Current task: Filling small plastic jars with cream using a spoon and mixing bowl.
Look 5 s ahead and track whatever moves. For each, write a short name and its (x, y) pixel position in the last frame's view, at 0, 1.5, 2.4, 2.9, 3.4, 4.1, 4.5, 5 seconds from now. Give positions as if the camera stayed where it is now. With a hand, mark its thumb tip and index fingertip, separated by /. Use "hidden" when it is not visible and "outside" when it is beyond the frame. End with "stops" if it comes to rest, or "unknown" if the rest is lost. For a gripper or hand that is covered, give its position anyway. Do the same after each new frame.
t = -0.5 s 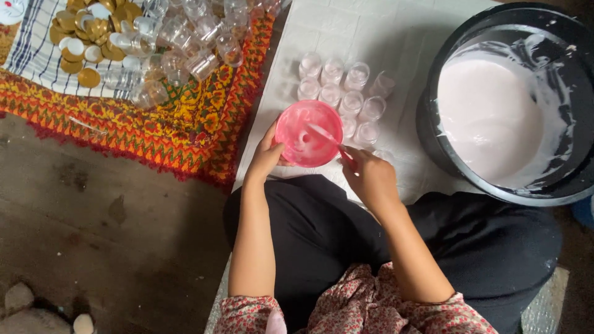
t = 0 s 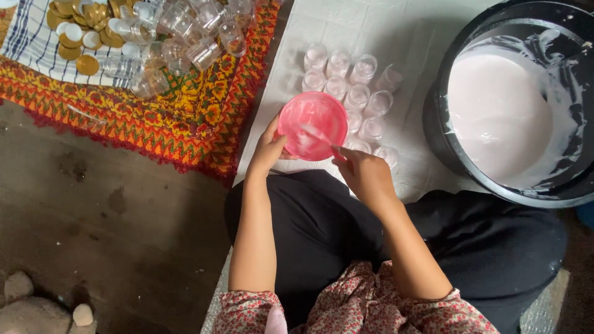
pink plastic spoon: (324, 140) (322, 128) (321, 143) (323, 139) (324, 142) (338, 121) (329, 135) (328, 116)
right hand: (337, 165)/(336, 152) (334, 146)/(338, 147) (343, 147)/(339, 143) (344, 148)/(344, 146) (351, 148)/(351, 148) (348, 144)/(350, 142) (352, 144)/(339, 135) (354, 140)/(337, 126)

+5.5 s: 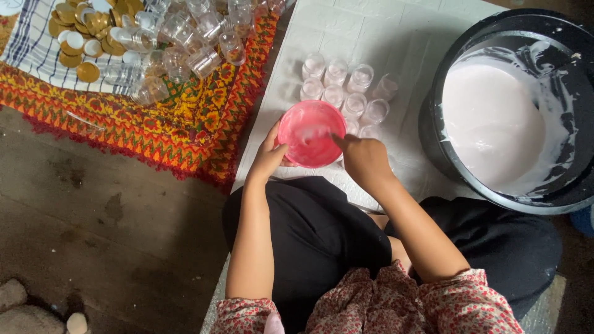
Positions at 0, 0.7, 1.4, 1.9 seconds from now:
right hand: (355, 148)/(334, 137) (349, 146)/(330, 132) (344, 147)/(343, 147) (340, 144)/(329, 135)

